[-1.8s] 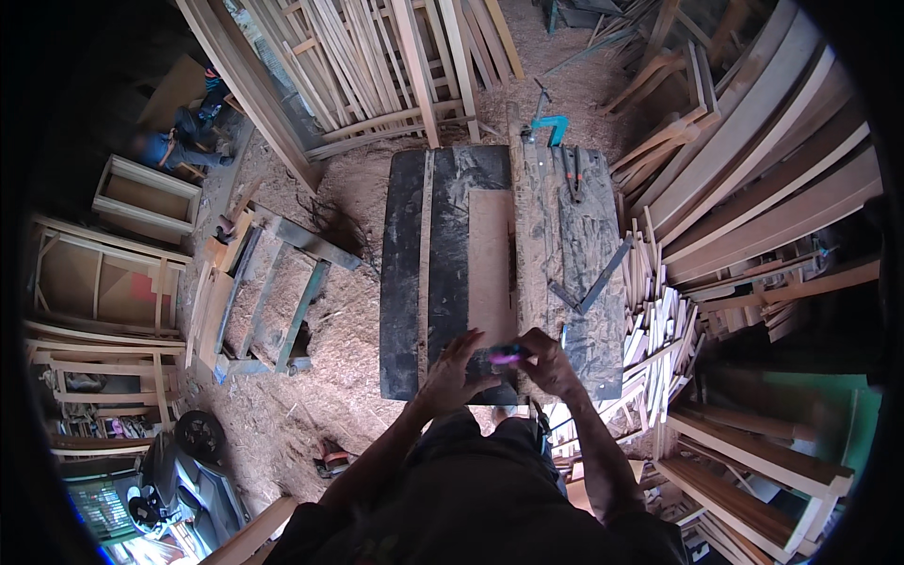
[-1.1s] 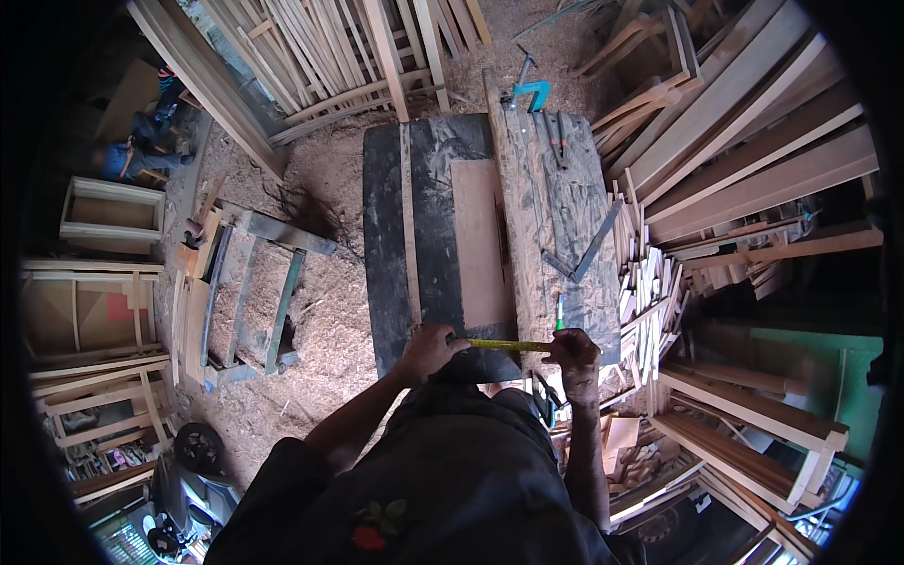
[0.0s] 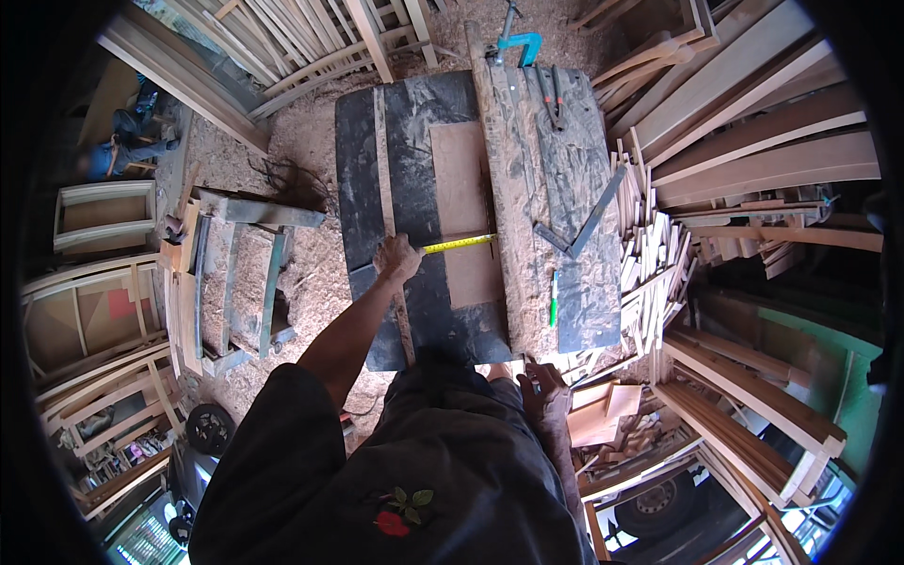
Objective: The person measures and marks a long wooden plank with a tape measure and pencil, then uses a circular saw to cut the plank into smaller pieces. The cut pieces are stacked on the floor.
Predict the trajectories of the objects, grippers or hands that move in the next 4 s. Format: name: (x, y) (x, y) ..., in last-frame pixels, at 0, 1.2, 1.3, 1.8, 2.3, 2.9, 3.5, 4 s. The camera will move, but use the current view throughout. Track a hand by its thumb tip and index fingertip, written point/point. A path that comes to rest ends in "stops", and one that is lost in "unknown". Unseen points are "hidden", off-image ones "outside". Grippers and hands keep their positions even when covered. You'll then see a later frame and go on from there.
blue tape measure: (401, 256) (404, 246) (404, 247) (400, 266) (378, 301) stops
left hand: (423, 251)/(404, 245) (425, 246)/(407, 239) (425, 247)/(407, 239) (424, 264)/(406, 255) (390, 298)/(368, 280) (401, 274)/(388, 255) (430, 360)/(424, 347) (524, 369)/(518, 356)
right hand: (523, 377)/(529, 368) (514, 379)/(528, 369) (514, 379)/(528, 369) (530, 373)/(535, 367) (592, 376)/(580, 378) (471, 452)/(470, 456) (520, 455)/(514, 454) (492, 502)/(487, 509)

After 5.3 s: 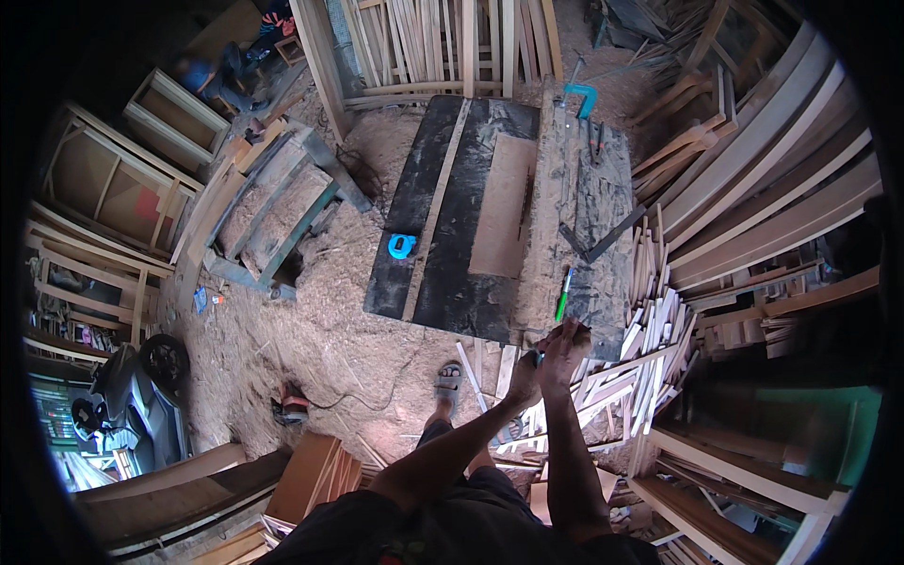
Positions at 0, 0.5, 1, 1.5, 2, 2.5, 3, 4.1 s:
left hand: (555, 367)/(546, 358) (546, 359)/(542, 359) (546, 364)/(539, 359) (551, 375)/(550, 372) (556, 362)/(547, 361) (548, 364)/(538, 358) (490, 280)/(496, 299) (487, 275)/(495, 295)
right hand: (576, 315)/(558, 333) (561, 309)/(554, 327) (505, 351)/(505, 339) (564, 338)/(549, 332) (541, 351)/(551, 348) (539, 354)/(546, 352) stops

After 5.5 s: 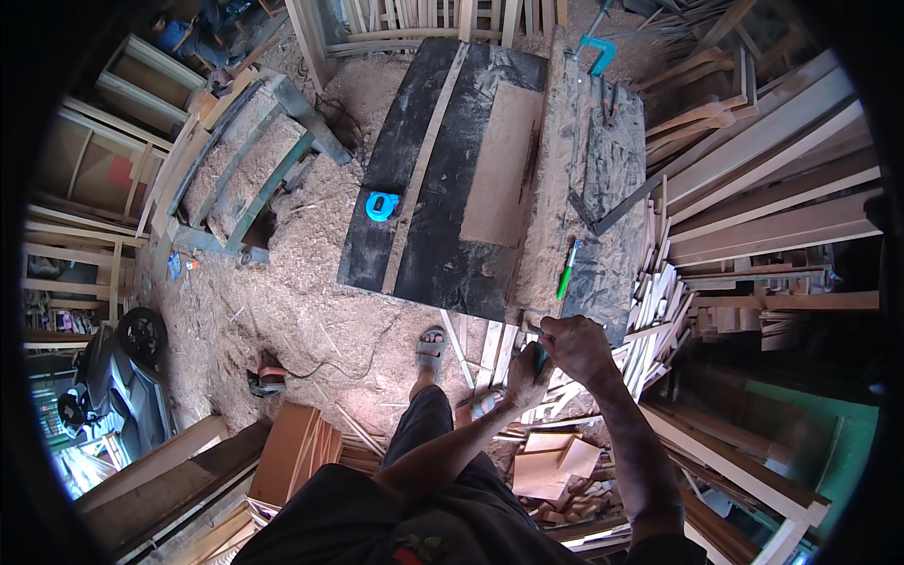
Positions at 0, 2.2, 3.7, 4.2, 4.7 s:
right hand: (542, 340)/(552, 336) (530, 320)/(533, 309) (570, 347)/(570, 322) (561, 357)/(574, 333) (547, 352)/(571, 339)

